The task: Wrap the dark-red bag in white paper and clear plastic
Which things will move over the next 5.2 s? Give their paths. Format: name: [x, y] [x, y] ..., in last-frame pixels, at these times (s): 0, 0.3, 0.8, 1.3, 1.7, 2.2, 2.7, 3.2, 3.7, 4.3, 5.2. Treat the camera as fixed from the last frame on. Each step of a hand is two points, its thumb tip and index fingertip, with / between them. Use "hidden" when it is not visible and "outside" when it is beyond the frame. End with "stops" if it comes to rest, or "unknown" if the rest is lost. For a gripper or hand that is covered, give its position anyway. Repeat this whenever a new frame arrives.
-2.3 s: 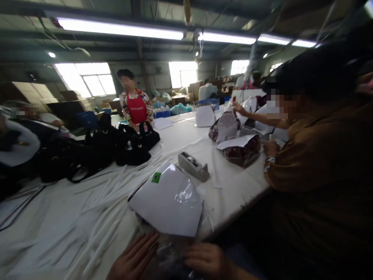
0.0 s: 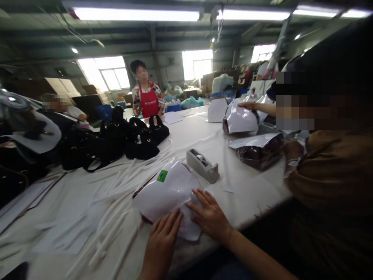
right hand: [195, 215]/[188, 204] [211, 179]/[206, 174] [204, 162]/[206, 163] [218, 163]/[217, 165] [221, 173]/[224, 178] [193, 214]/[194, 215] [185, 205]/[192, 200] [208, 165]/[210, 164] [209, 162]/[210, 163] [221, 174]/[226, 176] [197, 205]/[210, 200]

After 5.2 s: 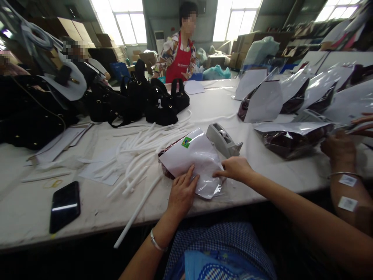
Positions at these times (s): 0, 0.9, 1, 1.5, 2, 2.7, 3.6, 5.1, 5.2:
dark-red bag in white paper and clear plastic: [190, 161] [191, 155] [190, 162] [200, 162] [204, 170] [199, 168] [198, 163] stops
strip of clear tape: hidden hidden hidden hidden hidden hidden hidden [239, 152] [228, 143]
right hand: [212, 175]/[225, 173] [218, 158]/[214, 157] [216, 157]/[212, 158] [217, 151]/[216, 151] [221, 158]/[220, 157] [210, 157]/[205, 145] [213, 135]/[211, 133] [238, 148]/[242, 152] [230, 142]/[232, 146]

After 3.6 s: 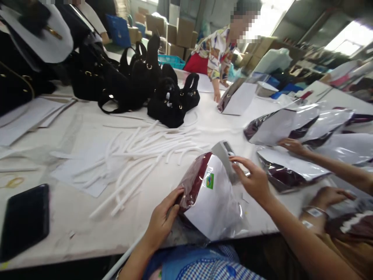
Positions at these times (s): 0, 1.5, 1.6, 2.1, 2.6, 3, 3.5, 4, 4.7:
dark-red bag in white paper and clear plastic: [209, 196] [209, 198] [209, 198] [202, 206] [201, 201] [196, 201] [196, 205] [193, 200] [194, 201]
strip of clear tape: hidden [248, 185] [243, 178] [175, 190] [179, 191] [168, 186] [172, 176] [171, 174] [168, 172]
left hand: [178, 205]/[183, 191] [178, 204]/[180, 189] [177, 203]/[178, 186] [170, 187]/[173, 175] [171, 189]/[168, 174] [170, 189]/[174, 177] [171, 192]/[177, 187] [175, 177]/[169, 173] [168, 175]/[168, 173]
right hand: [232, 167]/[228, 162] [249, 183]/[250, 184] [247, 181]/[244, 179] [177, 197]/[167, 189] [179, 195]/[176, 188] [165, 188]/[164, 189] [168, 171]/[166, 171] [172, 160]/[168, 163] [171, 159]/[167, 163]

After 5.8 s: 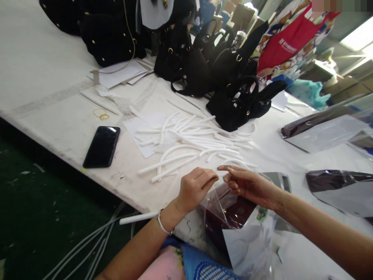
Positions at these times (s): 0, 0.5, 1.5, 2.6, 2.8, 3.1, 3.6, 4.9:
dark-red bag in white paper and clear plastic: [240, 226] [238, 225] [239, 224] [241, 224] [248, 224] [246, 227] [244, 215] [246, 222]
strip of clear tape: [220, 177] [223, 187] [220, 191] hidden hidden hidden hidden hidden
left hand: [216, 179]/[220, 179] [208, 180]/[212, 175] [218, 194]/[219, 190] [216, 193]/[219, 191] [217, 207]/[223, 197] [221, 181]/[225, 178] [258, 169]/[254, 172] [236, 184]/[247, 183]
right hand: [228, 172]/[220, 169] [223, 183]/[223, 184] [222, 185]/[223, 190] [234, 183]/[232, 180] [241, 214]/[228, 198] [279, 185]/[272, 177] [262, 168]/[257, 161] [304, 194]/[298, 189]

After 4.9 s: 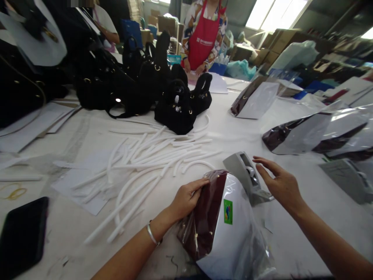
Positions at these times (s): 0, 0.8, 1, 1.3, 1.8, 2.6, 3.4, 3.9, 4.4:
dark-red bag in white paper and clear plastic: [221, 224] [221, 227] [220, 227] [220, 227] [219, 226] [211, 220] [210, 222] [214, 220] [215, 219]
right hand: [255, 167]/[252, 163] [279, 196]/[275, 194] [281, 206]/[274, 206] [271, 205]/[267, 207] [251, 178]/[243, 169] [204, 182]/[194, 177] [202, 187]/[187, 184] [207, 187]/[194, 186] [209, 186]/[204, 177]

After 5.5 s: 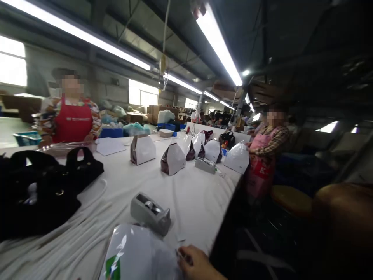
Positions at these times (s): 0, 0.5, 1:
dark-red bag in white paper and clear plastic: [139, 257] [138, 236] outside
right hand: [177, 263]/[176, 253] [172, 250]/[169, 243] [162, 263]/[165, 219]

